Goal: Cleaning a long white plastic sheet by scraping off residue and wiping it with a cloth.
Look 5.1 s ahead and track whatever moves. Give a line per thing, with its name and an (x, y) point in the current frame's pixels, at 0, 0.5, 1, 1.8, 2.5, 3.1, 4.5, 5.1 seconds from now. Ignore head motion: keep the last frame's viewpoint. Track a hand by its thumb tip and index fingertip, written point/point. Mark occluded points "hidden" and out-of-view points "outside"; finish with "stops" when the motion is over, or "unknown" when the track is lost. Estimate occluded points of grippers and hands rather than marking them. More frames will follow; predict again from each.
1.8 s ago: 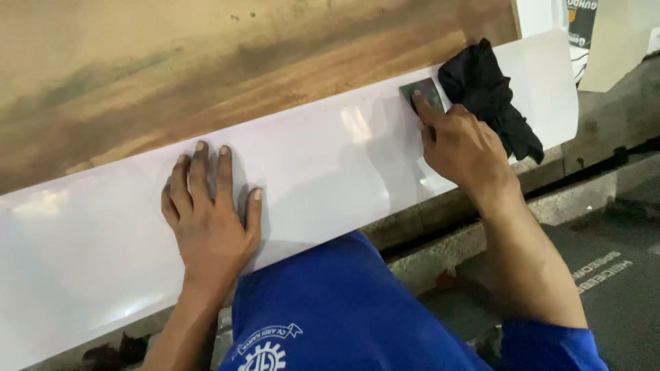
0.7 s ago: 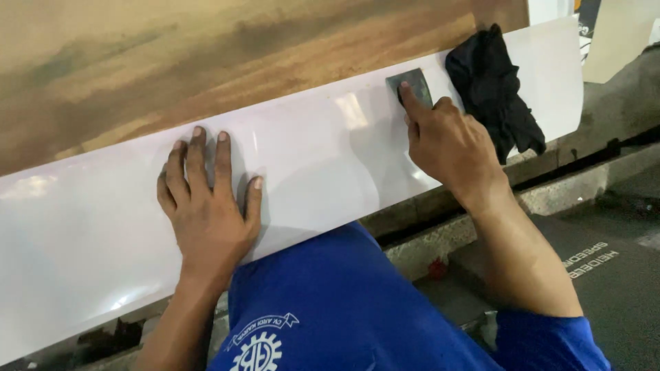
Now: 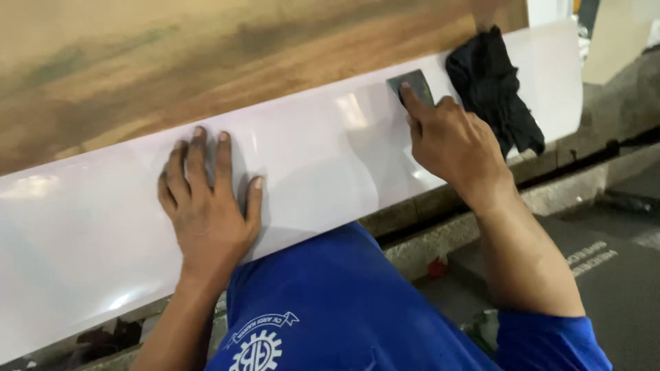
metal scraper: (412, 92) (412, 102) (389, 106) (389, 98) (396, 98) (372, 99) (364, 92) (365, 110)
right hand: (413, 124)/(404, 94) (405, 122)/(402, 90) (389, 131)/(378, 93) (391, 120)/(378, 85) (394, 123)/(380, 91) (372, 129)/(359, 94) (369, 128)/(355, 92) (365, 138)/(352, 106)

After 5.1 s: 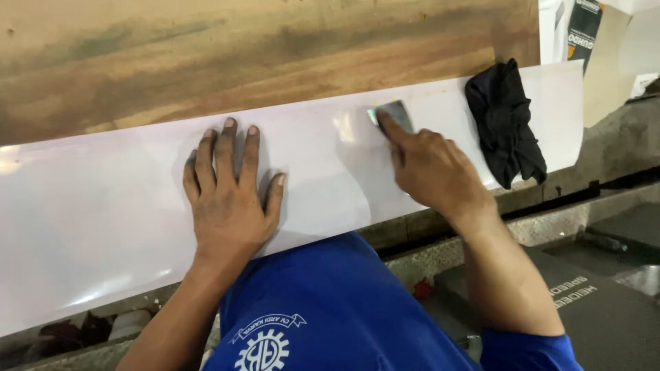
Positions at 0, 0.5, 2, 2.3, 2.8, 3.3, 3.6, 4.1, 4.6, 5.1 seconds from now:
metal scraper: (394, 121) (380, 119) (358, 118) (357, 121) (484, 98) (371, 110) (323, 134) (304, 151) (306, 150) (321, 160)
black cloth: (504, 123) (504, 123) (504, 123) (504, 123) (500, 98) (397, 104) (384, 123) (366, 129) (364, 132) (392, 144)
right hand: (391, 147)/(381, 115) (381, 144)/(369, 107) (360, 148)/(349, 112) (359, 144)/(345, 107) (482, 123)/(499, 91) (385, 127)/(380, 100) (369, 132)/(358, 111) (348, 150)/(328, 125) (346, 143)/(339, 120) (363, 156)/(356, 127)

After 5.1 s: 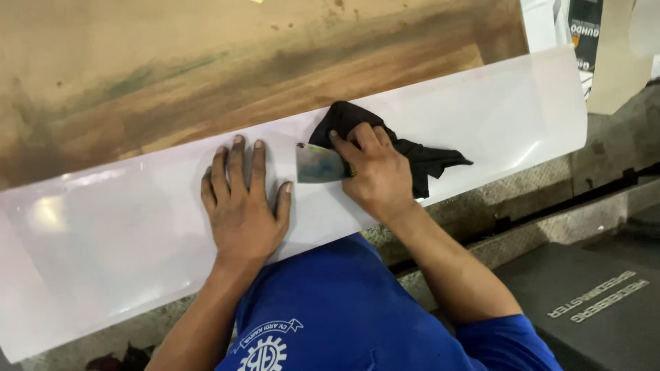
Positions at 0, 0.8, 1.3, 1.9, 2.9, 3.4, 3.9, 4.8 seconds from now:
metal scraper: (324, 165) (324, 137) (407, 91) (474, 88) (453, 99) (454, 91) (451, 97) (439, 98)
black cloth: (387, 141) (434, 132) (481, 110) (502, 101) (491, 90) stops
long white plastic sheet: (299, 185) (300, 173) (294, 186) (284, 195) stops
left hand: (287, 185)/(257, 142) (308, 259)/(335, 228) (304, 225)/(308, 185) (301, 217)/(308, 182) (301, 216)/(306, 181) (300, 216)/(303, 180) stops
right hand: (363, 157)/(353, 131) (357, 136)/(350, 100) (430, 101)/(427, 83) (474, 103)/(493, 82) (452, 109)/(448, 82) (454, 109)/(448, 84) (453, 110)/(447, 83) (436, 107)/(429, 80)

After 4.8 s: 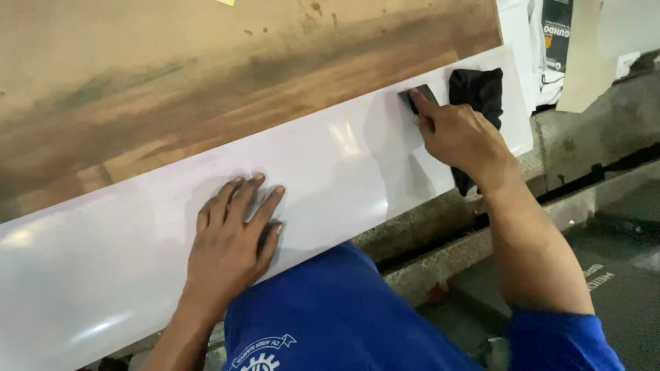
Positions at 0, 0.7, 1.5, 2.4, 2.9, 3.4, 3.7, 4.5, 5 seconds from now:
metal scraper: (422, 102) (417, 89) (408, 110) (411, 103) (400, 100) (387, 111) stops
right hand: (419, 112)/(411, 83) (417, 114)/(410, 87) (404, 123)/(396, 98) (409, 124)/(401, 100) (404, 120)/(395, 95) (390, 124)/(381, 101) stops

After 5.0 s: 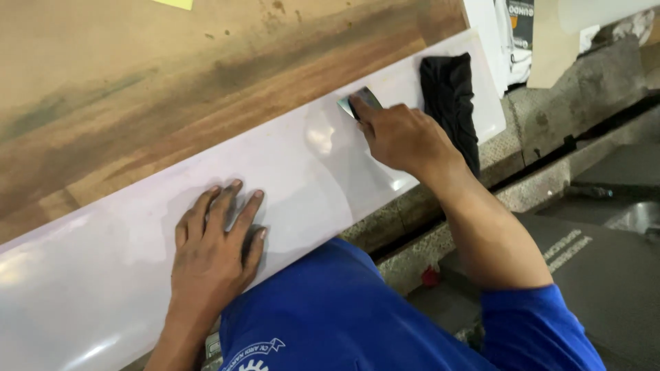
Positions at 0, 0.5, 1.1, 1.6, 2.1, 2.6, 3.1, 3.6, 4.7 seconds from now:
metal scraper: (363, 106) (355, 97) (357, 114) (351, 111) (339, 106) (342, 113) (337, 122) (332, 121) (338, 125)
right hand: (362, 122)/(354, 96) (360, 120)/(351, 97) (356, 126)/(348, 100) (346, 128)/(341, 106) (344, 128)/(337, 104) (346, 125)/(337, 98) (337, 137)/(330, 108) (330, 138)/(321, 108) (334, 142)/(327, 111)

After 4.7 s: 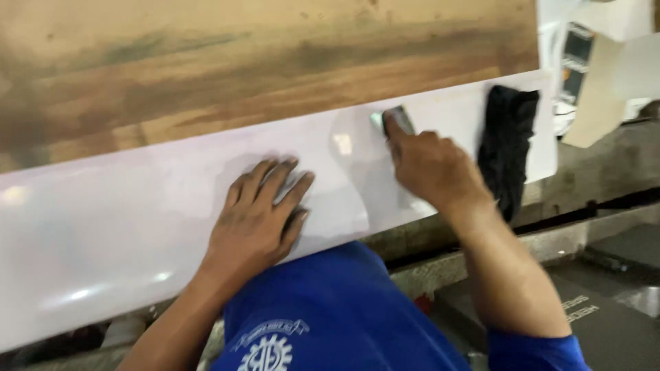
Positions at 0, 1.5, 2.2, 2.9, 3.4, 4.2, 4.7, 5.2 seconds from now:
metal scraper: (395, 125) (371, 117) (369, 114) (368, 115) (354, 126) (353, 122) (351, 115) (511, 99)
black cloth: (507, 144) (507, 144) (507, 144) (507, 144) (507, 144) (507, 144) (507, 144) (491, 108)
right hand: (388, 140)/(387, 108) (373, 148)/(371, 117) (373, 141)/(371, 108) (374, 138)/(374, 107) (362, 148)/(355, 110) (351, 146)/(353, 109) (352, 151)/(356, 118) (472, 118)/(490, 102)

